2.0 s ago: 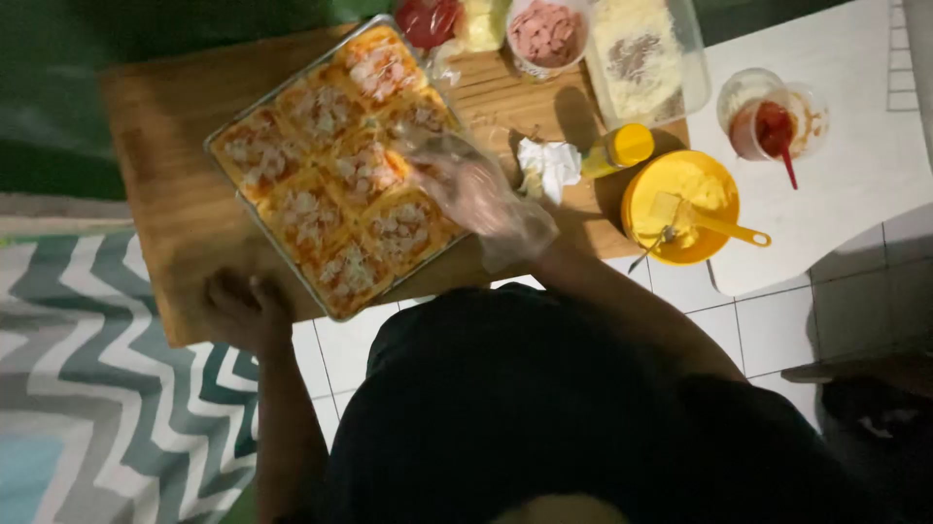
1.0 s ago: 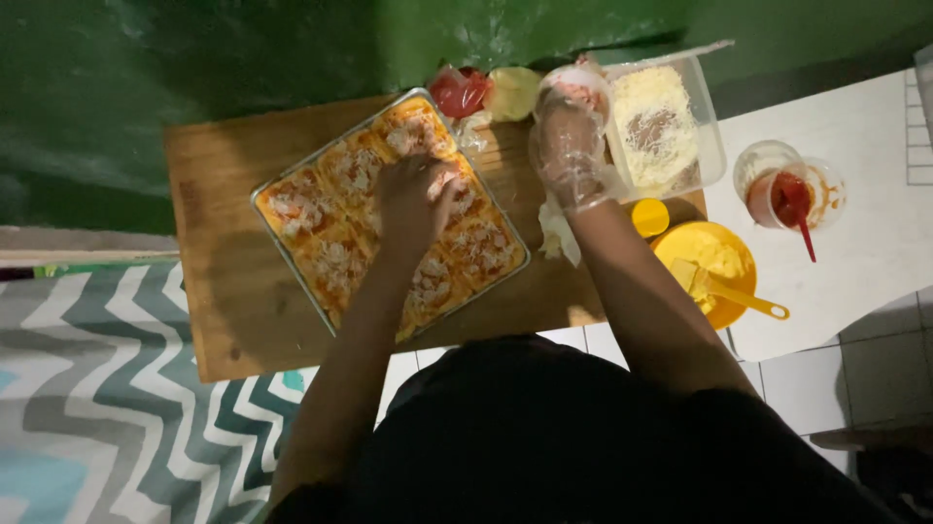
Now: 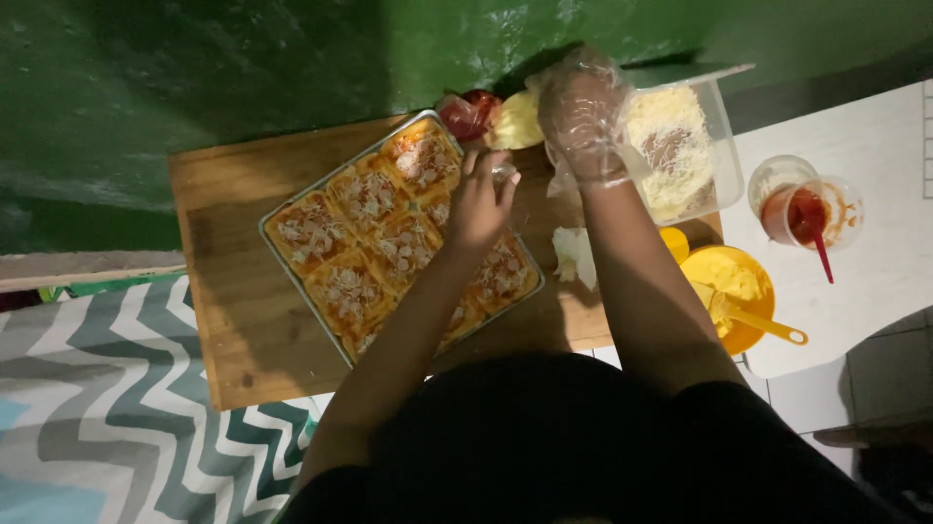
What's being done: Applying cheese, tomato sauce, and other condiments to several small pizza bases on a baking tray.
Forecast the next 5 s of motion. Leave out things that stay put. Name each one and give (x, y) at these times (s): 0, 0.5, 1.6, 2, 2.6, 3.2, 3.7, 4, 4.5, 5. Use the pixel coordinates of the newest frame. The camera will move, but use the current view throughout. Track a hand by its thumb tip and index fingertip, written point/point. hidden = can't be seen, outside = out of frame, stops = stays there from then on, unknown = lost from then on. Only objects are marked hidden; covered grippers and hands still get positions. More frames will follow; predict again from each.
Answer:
pale yellow mayonnaise piping bag: (515, 122) (522, 136) (528, 226) (535, 234) (510, 255) (501, 237) (516, 223) (512, 223) (508, 214) (501, 204)
left hand: (514, 176)/(500, 155) (500, 180)/(478, 166) (515, 239)/(511, 202) (505, 242)/(542, 225) (502, 301)/(489, 237) (488, 273)/(458, 240) (491, 250)/(479, 237) (475, 244)/(440, 229) (489, 299)/(451, 274) (493, 278)/(480, 269)
right hand: (543, 80)/(546, 84) (553, 108)/(553, 96) (613, 231)/(601, 210) (562, 258)/(548, 186) (524, 269)/(522, 211) (531, 230)/(522, 182) (497, 268)/(500, 236) (497, 268)/(513, 197) (493, 235)/(493, 198) (491, 230)/(487, 208)

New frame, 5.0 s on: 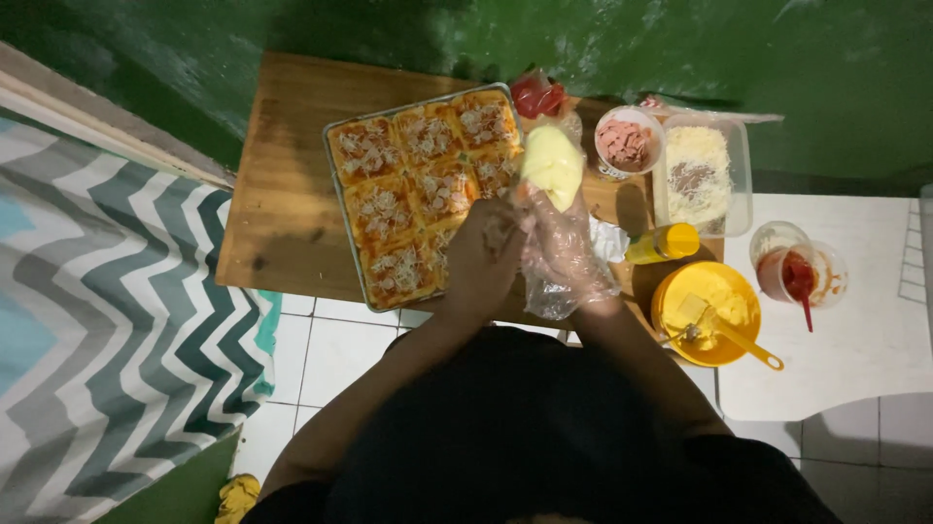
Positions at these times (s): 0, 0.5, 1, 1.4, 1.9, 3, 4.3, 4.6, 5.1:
pale yellow mayonnaise piping bag: (551, 166) (528, 172) (455, 144) (372, 141) (368, 145) (364, 133) (379, 147) (389, 127) (408, 115)
left hand: (525, 228)/(514, 218) (522, 224)/(508, 219) (402, 243)/(400, 226) (284, 233)/(251, 236) stops
right hand: (533, 189)/(533, 173) (512, 186)/(517, 165) (473, 147)/(458, 130) (359, 149)/(352, 118) (354, 149)/(355, 139) (347, 135)/(353, 118) (367, 154)/(369, 148) (376, 122)/(377, 112) (396, 120)/(400, 117)

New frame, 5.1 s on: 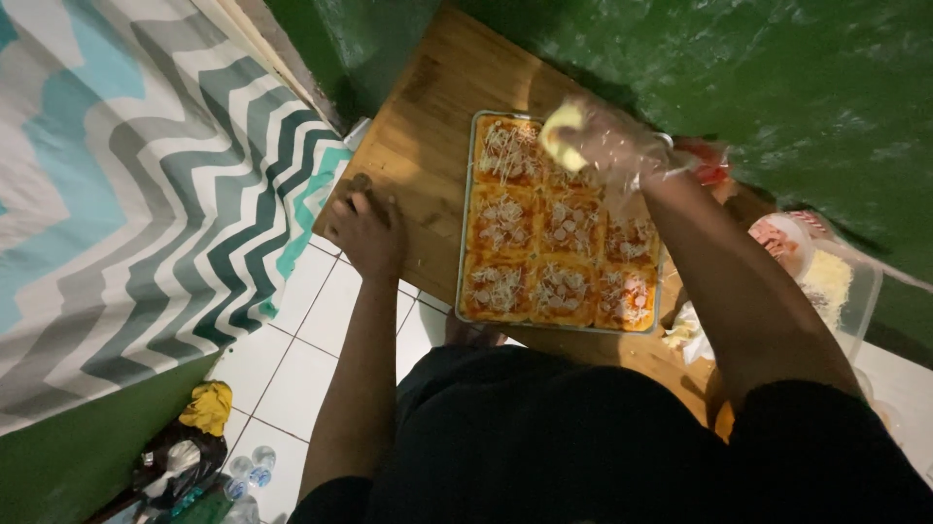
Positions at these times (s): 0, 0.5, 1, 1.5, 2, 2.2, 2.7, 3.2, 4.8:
pale yellow mayonnaise piping bag: (564, 137) (573, 132) (587, 134) (598, 135) (595, 132) (588, 145) (597, 163) (608, 156) (654, 183)
right hand: (553, 139)/(551, 134) (563, 127)/(566, 115) (580, 126)/(583, 109) (587, 130)/(587, 128) (587, 124)/(589, 115) (583, 141)/(576, 127) (596, 164)/(580, 156) (601, 153)/(593, 141) (655, 175)/(652, 159)

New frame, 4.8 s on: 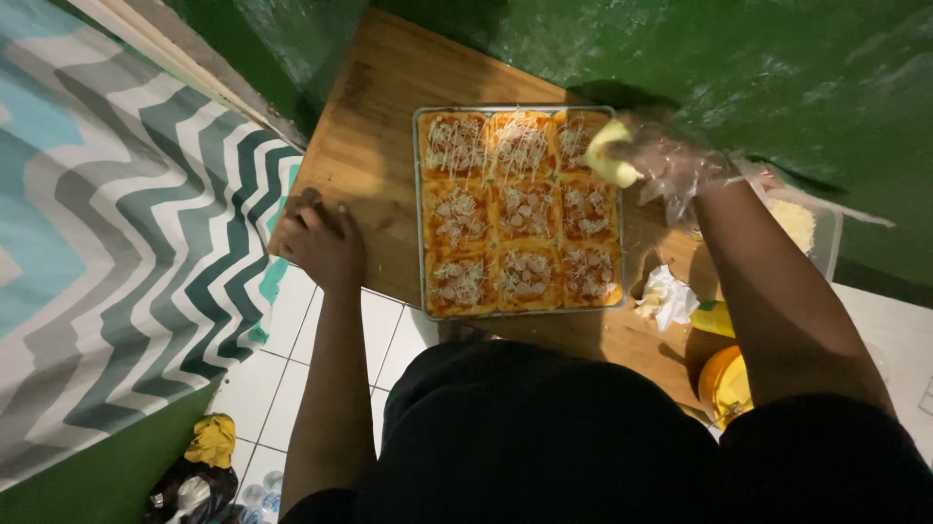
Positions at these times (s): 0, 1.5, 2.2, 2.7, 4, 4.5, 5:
pale yellow mayonnaise piping bag: (611, 153) (639, 163) (605, 120) (598, 117) (484, 152) (459, 180) (456, 230)
right hand: (609, 145)/(606, 129) (682, 135)/(648, 121) (594, 137)/(597, 123) (588, 125)/(591, 110) (473, 173)/(474, 179) (443, 180)/(443, 176) (445, 223)/(447, 219)

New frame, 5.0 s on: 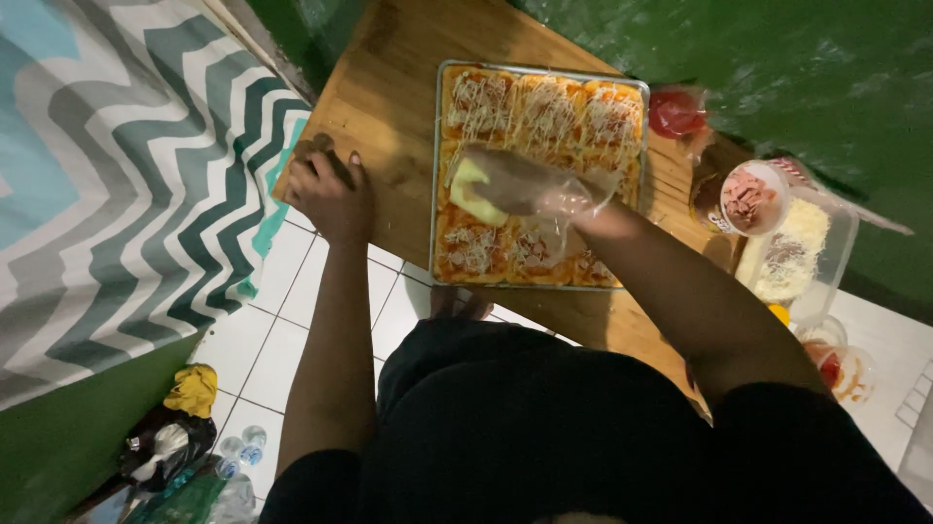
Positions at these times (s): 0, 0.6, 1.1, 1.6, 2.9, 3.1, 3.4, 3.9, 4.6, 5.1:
pale yellow mayonnaise piping bag: (475, 191) (485, 194) (501, 176) (520, 152) (531, 183) (533, 179) (546, 164) (574, 143) (581, 176) (592, 154)
right hand: (466, 182)/(467, 179) (501, 153)/(508, 158) (501, 137)/(501, 129) (507, 146)/(508, 138) (525, 179)/(517, 163) (522, 184)/(517, 173) (539, 164)/(535, 149) (563, 138)/(543, 118) (666, 208)/(585, 161) (591, 134)/(588, 119)

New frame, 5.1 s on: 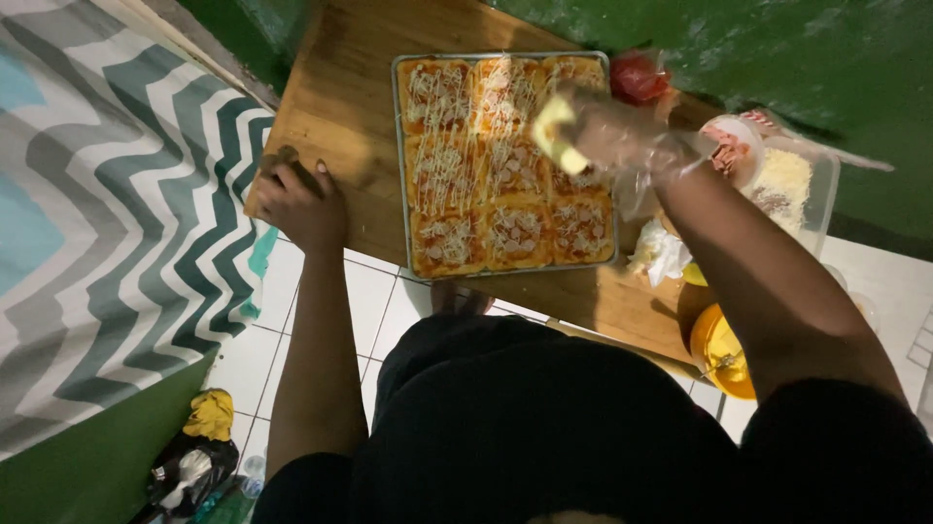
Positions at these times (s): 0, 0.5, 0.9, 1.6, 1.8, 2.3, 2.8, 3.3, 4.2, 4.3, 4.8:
pale yellow mayonnaise piping bag: (557, 134) (574, 120) (576, 148) (607, 125) (587, 180) (606, 170) (615, 176) (636, 167) (647, 157) (641, 181) (626, 157)
right hand: (552, 115)/(548, 100) (566, 119)/(564, 102) (575, 137)/(569, 125) (609, 127)/(602, 104) (610, 139)/(599, 118) (630, 167)/(609, 150) (645, 169)/(599, 149) (721, 167)/(665, 154) (668, 168)/(640, 157) (686, 175)/(652, 169) (674, 178)/(638, 153)

